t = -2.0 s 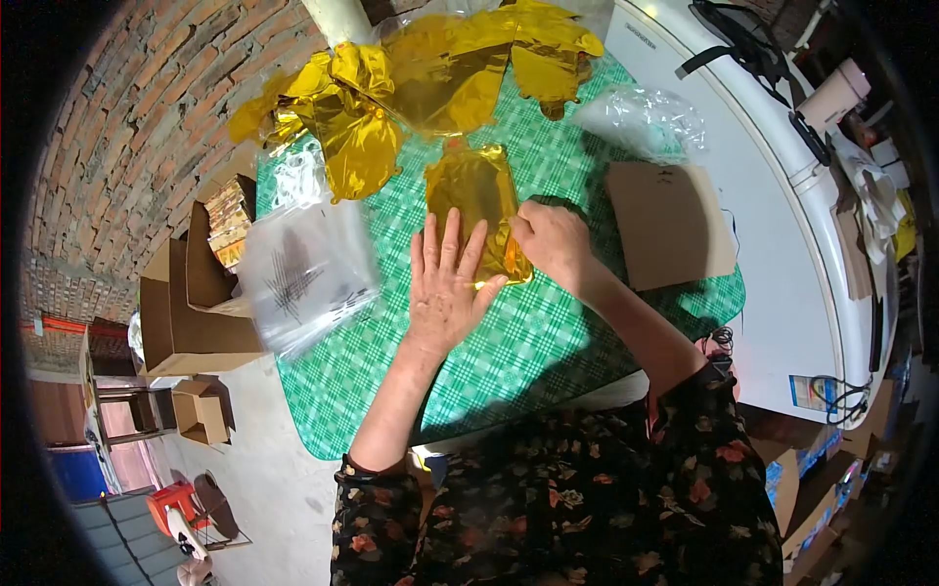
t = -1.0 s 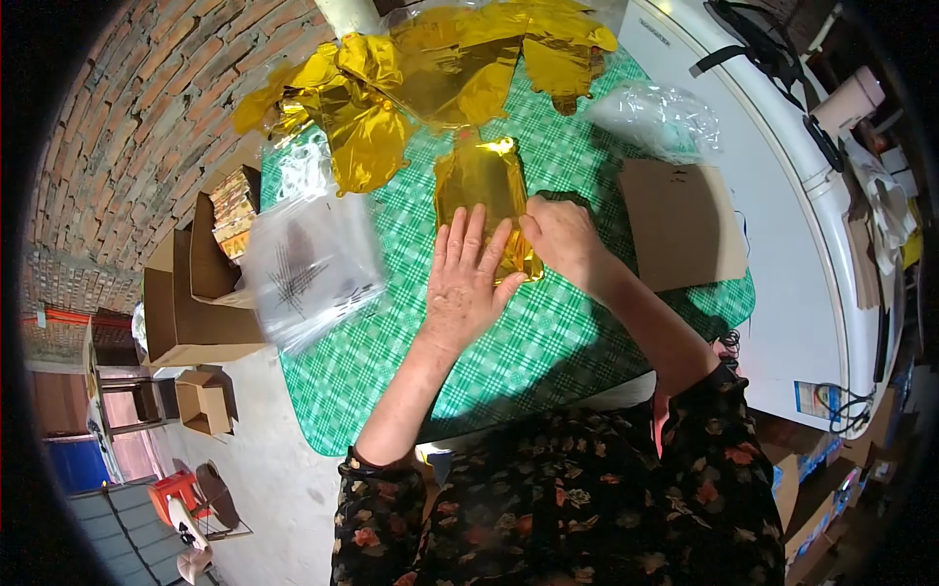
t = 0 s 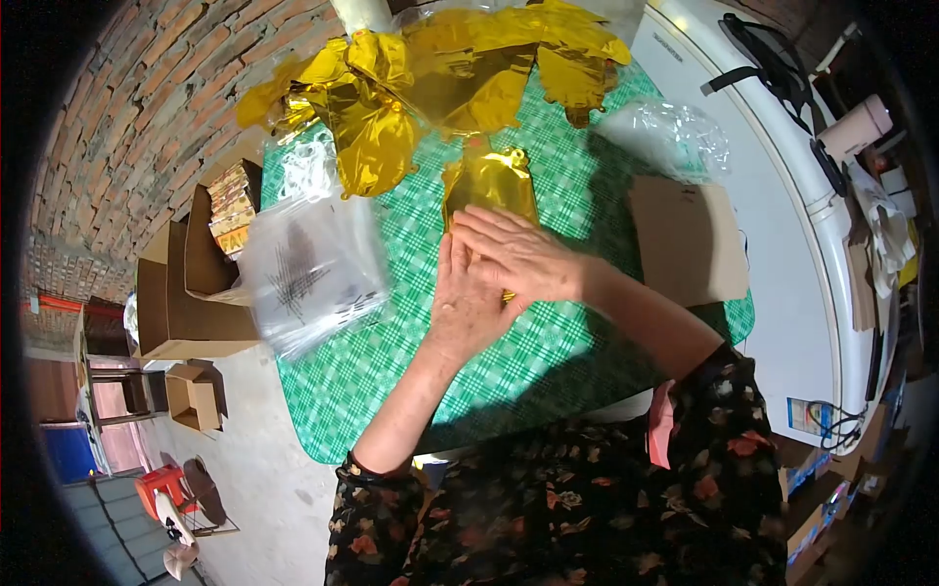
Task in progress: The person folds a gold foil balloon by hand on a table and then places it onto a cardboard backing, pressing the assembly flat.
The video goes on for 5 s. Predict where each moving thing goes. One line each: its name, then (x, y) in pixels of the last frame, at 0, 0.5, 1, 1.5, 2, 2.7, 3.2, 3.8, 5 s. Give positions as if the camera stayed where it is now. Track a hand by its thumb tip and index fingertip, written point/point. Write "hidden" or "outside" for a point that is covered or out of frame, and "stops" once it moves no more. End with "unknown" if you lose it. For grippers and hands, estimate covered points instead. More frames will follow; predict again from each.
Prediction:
folded gold foil balloon: (493, 220) (493, 225) (489, 229) (493, 228) (490, 223) (491, 225) (493, 221) (486, 217) (523, 386)
left hand: (530, 290)/(509, 234) (536, 293)/(529, 244) (531, 292)/(511, 235) (516, 281)/(509, 231) (521, 286)/(504, 235) (519, 282)/(507, 235) (517, 281)/(507, 232) (501, 264)/(457, 204) (501, 440)/(519, 427)
right hand: (479, 270)/(454, 225) (469, 204)/(452, 169) (529, 287)/(518, 236) (525, 335)/(529, 269) (486, 270)/(465, 244) (464, 205)/(438, 177) (508, 175)/(524, 153) (493, 171)/(486, 154) (572, 412)/(555, 397)

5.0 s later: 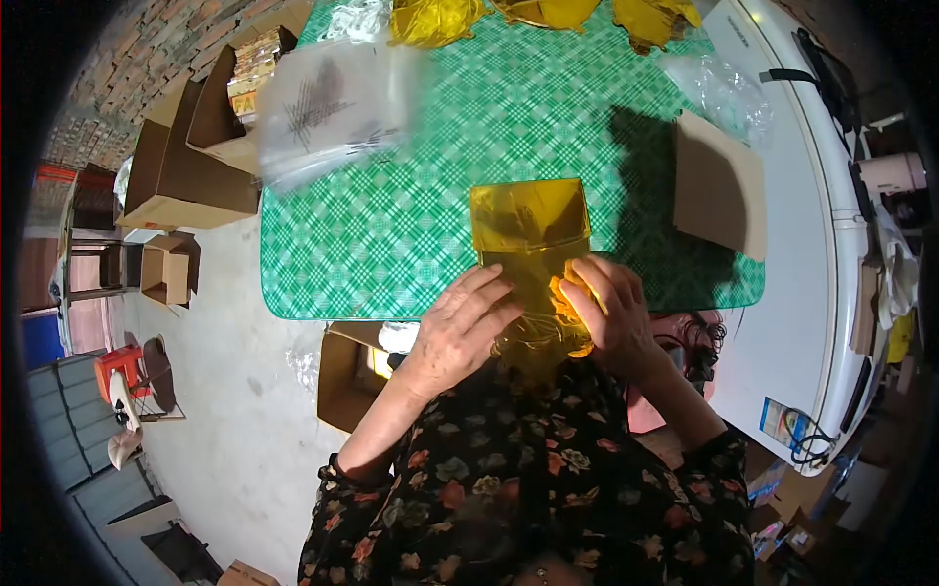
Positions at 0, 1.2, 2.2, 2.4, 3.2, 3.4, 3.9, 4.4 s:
folded gold foil balloon: (533, 264) (531, 262) (532, 234) stops
left hand: (492, 324)/(517, 308) (477, 322)/(513, 268) (504, 293)/(495, 279) (501, 286)/(491, 276) (498, 263)/(490, 255) (501, 262)/(486, 248) (544, 317)/(559, 247) (551, 317)/(562, 239)
right hand: (577, 310)/(565, 283) (585, 314)/(576, 293) (586, 270)/(595, 268) (584, 263)/(594, 264) (583, 245)/(592, 254) stops

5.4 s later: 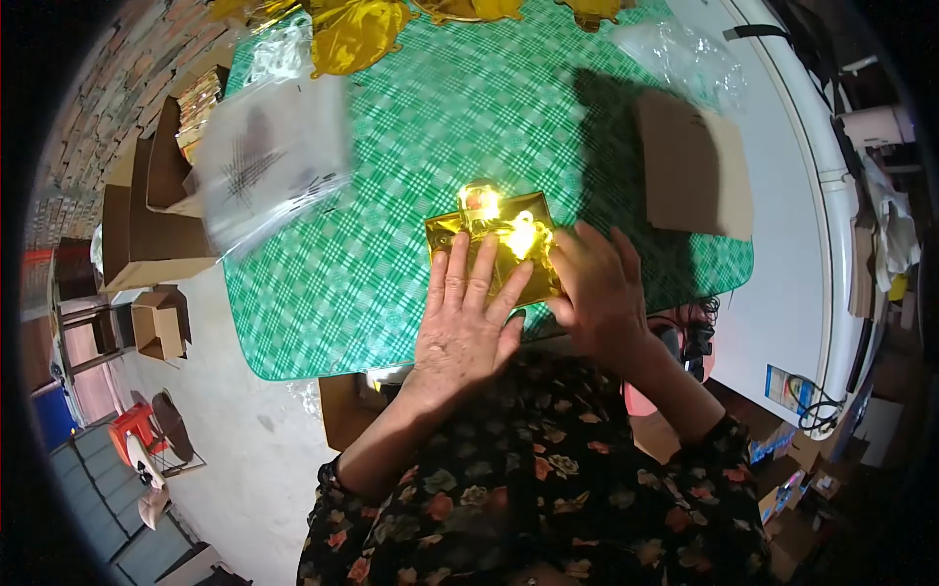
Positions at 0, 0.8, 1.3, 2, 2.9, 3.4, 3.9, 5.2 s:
left hand: (518, 320)/(527, 261) (523, 320)/(523, 267) (524, 321)/(522, 263) (524, 322)/(515, 276) (525, 324)/(517, 273) (523, 325)/(516, 277) (524, 325)/(517, 275) (509, 318)/(493, 250)
right hand: (549, 305)/(558, 248) (512, 242)/(517, 220) (506, 248)/(482, 210) (498, 245)/(481, 203) (499, 242)/(476, 202) (499, 245)/(493, 209) (494, 249)/(501, 240) (485, 355)/(508, 255)

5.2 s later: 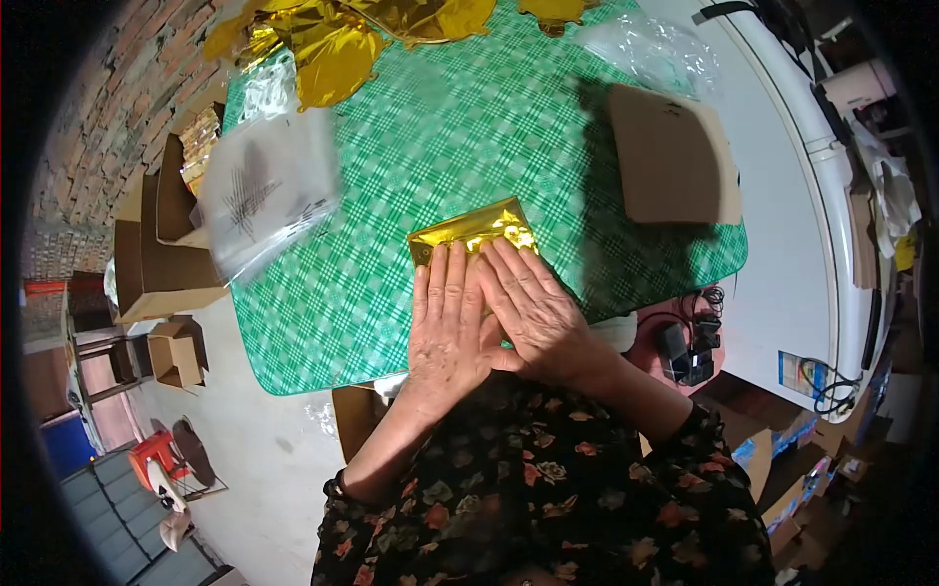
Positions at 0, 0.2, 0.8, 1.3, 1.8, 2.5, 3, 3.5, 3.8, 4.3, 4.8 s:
folded gold foil balloon: (478, 261) (481, 258) (483, 254) (479, 260) (476, 259) (476, 262) (462, 228) (410, 208) (411, 218) (434, 240) (452, 274)
left hand: (498, 323)/(474, 258) (465, 313)/(456, 245) (506, 289)/(480, 218) (466, 253)/(456, 209) (466, 253)/(442, 225) (477, 256)/(459, 231) (450, 229)/(448, 204) (390, 204)/(394, 198) (394, 210)/(398, 202) (416, 240)/(419, 226) (447, 266)/(441, 231)
right hand: (473, 359)/(488, 262) (472, 360)/(490, 265) (473, 361)/(475, 277) (472, 359)/(461, 286) (473, 364)/(460, 286) (471, 359)/(455, 285) (630, 207)/(639, 171) (631, 202)/(636, 187) (616, 206)/(634, 190) (618, 206)/(632, 190) (506, 283)/(508, 240)

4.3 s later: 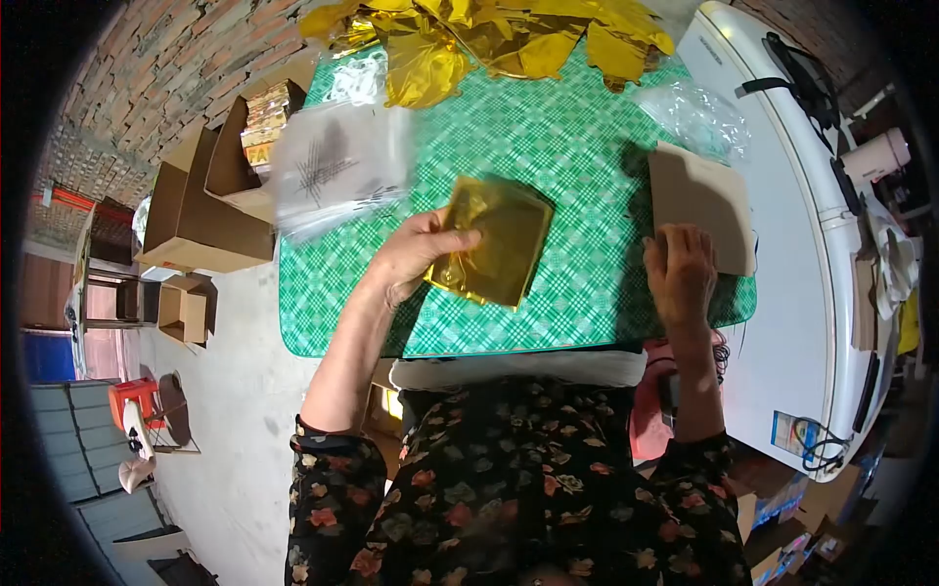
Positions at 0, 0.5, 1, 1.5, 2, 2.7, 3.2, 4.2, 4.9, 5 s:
folded gold foil balloon: (491, 240) (499, 274) (498, 270) (495, 269) stops
left hand: (477, 235)/(480, 227) (496, 266)/(496, 237) (486, 251)/(496, 216) (422, 266)/(426, 252) (443, 268)/(441, 274) (450, 273)/(449, 283) (453, 272)/(450, 277) (449, 273)/(457, 217) stops
right hand: (648, 245)/(662, 232) (544, 291)/(554, 253) (495, 323)/(495, 276) (488, 331)/(494, 255) unknown

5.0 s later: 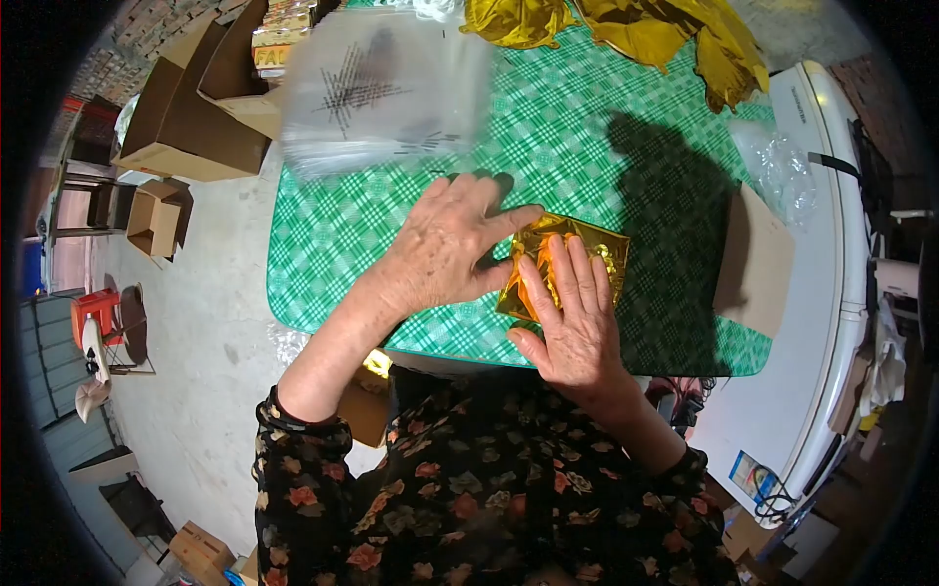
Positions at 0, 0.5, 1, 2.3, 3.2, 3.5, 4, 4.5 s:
folded gold foil balloon: (563, 271) (563, 270) (564, 270) (583, 271) (580, 272) stops
left hand: (503, 264)/(541, 208) (500, 267)/(539, 208) (518, 234)/(529, 206) (592, 298)/(581, 212) (579, 286)/(582, 217) (577, 286)/(583, 220) (574, 282)/(586, 222) (572, 279)/(584, 220)
right hand: (513, 332)/(527, 257) (504, 332)/(524, 253) (504, 330)/(526, 253) (542, 321)/(564, 258) (607, 324)/(643, 265) (582, 333)/(616, 275) (567, 334)/(600, 269) (565, 333)/(599, 268)

